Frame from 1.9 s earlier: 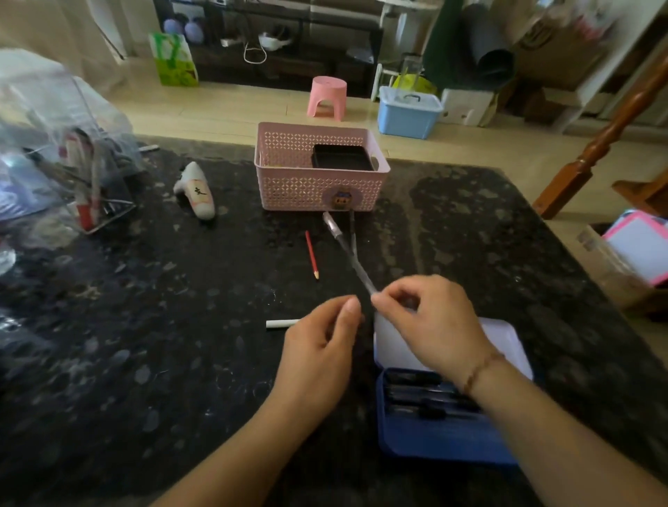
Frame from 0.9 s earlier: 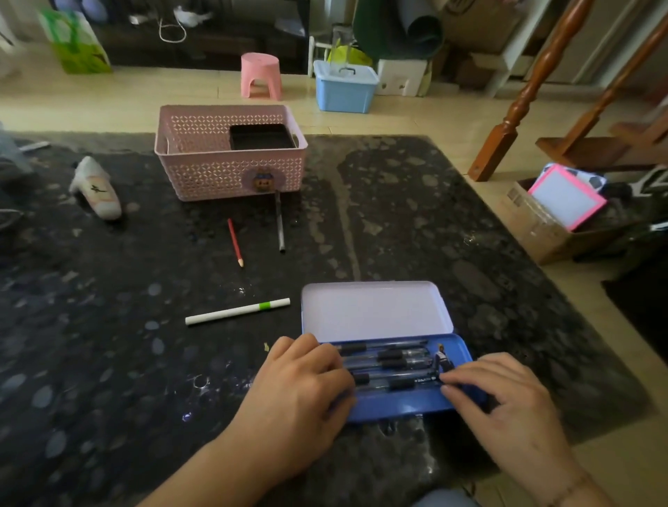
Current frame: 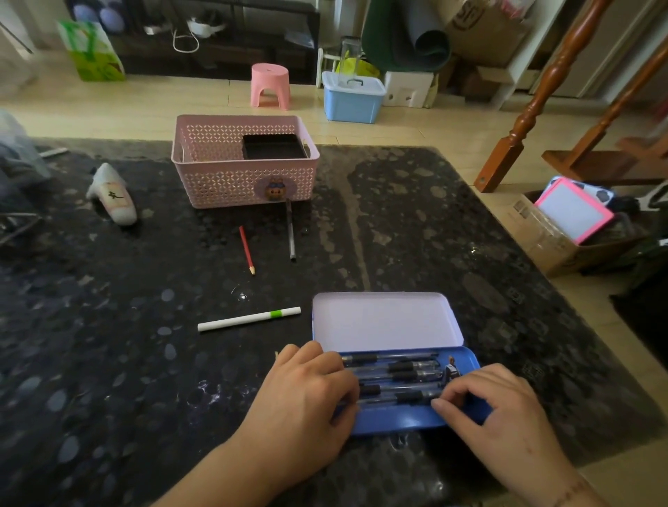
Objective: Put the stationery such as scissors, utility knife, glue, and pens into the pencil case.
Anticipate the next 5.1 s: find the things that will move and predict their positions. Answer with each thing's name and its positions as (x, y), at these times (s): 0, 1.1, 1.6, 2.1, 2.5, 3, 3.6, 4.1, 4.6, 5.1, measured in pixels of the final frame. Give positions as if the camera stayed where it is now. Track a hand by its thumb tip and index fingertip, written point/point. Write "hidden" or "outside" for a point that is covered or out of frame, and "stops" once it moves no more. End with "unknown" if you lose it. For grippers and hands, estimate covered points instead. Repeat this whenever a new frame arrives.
clear gel pen with black grip: (290, 230) (327, 326) (397, 413) (383, 414) stops
white pen with green band: (249, 319) (249, 319) (249, 319) (256, 317) (302, 306) (393, 423) (394, 425) (388, 426) stops
red pencil: (246, 250) (246, 250) (246, 250) (246, 250) (246, 250) (246, 250) (246, 250) (246, 250) (313, 232) (393, 416)
left hand: (356, 413)/(349, 411) (252, 270)/(261, 264) (345, 379)/(353, 370) (273, 324)/(267, 302) (287, 317)/(285, 315) (391, 430)/(381, 398) (384, 456)/(388, 355) (376, 430)/(395, 380) (363, 442)/(371, 339) (251, 305)/(307, 315)
right hand: (432, 414)/(446, 415) (367, 361)/(378, 367) (455, 408)/(449, 405) (438, 417)/(433, 408) (428, 378)/(430, 344) (434, 413)/(428, 399) (432, 423)/(428, 378) (257, 259)/(267, 252) (331, 252)/(340, 259) (429, 412)/(434, 400)

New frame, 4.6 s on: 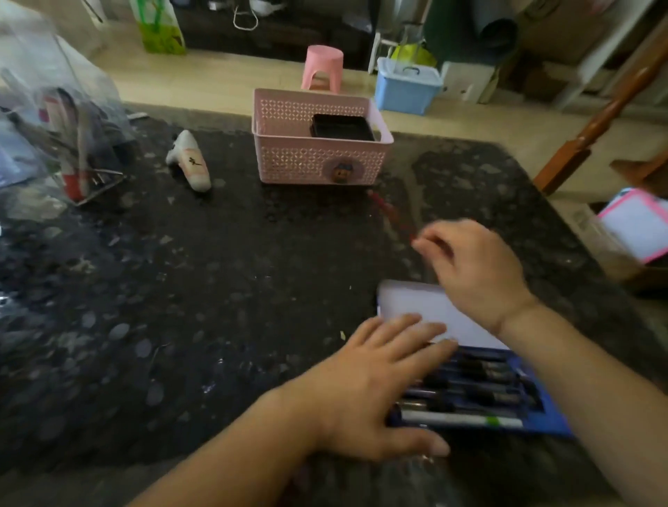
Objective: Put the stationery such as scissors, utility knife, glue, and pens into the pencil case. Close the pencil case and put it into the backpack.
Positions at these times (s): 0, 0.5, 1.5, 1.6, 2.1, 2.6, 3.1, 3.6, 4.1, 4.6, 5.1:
red pencil: (395, 216) (463, 412) hidden hidden hidden hidden hidden hidden hidden hidden hidden
blue tin pencil case: (464, 364) (464, 364) (470, 390) (470, 390) (449, 381) (456, 343) outside hidden hidden hidden hidden
left hand: (443, 433)/(455, 331) (331, 282)/(373, 300) (398, 358)/(376, 333) (468, 403)/(407, 312) (454, 387)/(410, 313) (400, 326)/(392, 299) outside unknown
right hand: (415, 238)/(418, 247) (503, 414)/(505, 403) (601, 414)/(576, 379) (570, 394)/(568, 356) (508, 379)/(527, 328) (516, 332)/(528, 329) outside unknown

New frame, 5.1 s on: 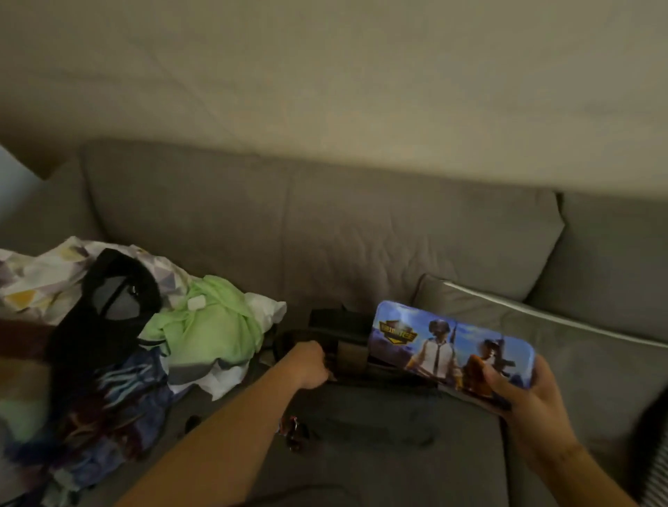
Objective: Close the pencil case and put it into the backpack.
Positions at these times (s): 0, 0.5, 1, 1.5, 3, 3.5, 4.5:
blue tin pencil case: (451, 353) (433, 317) (440, 324) (447, 370) (372, 346) (369, 333) hidden
dark backpack with tan inner strap: (355, 382) (356, 368) (355, 346) (362, 361) (357, 351) (353, 342) (355, 360)
left hand: (329, 372)/(325, 377) (349, 350)/(342, 354) (340, 293)/(355, 300) (345, 326)/(366, 314) (343, 339)/(364, 297) (348, 332)/(368, 312) (337, 341)/(338, 343)
right hand: (480, 371)/(491, 342) (457, 331)/(476, 311) (462, 342)/(486, 321) (463, 399)/(488, 365) (369, 345)/(375, 335) (336, 262)/(337, 277) (359, 352)/(354, 353)

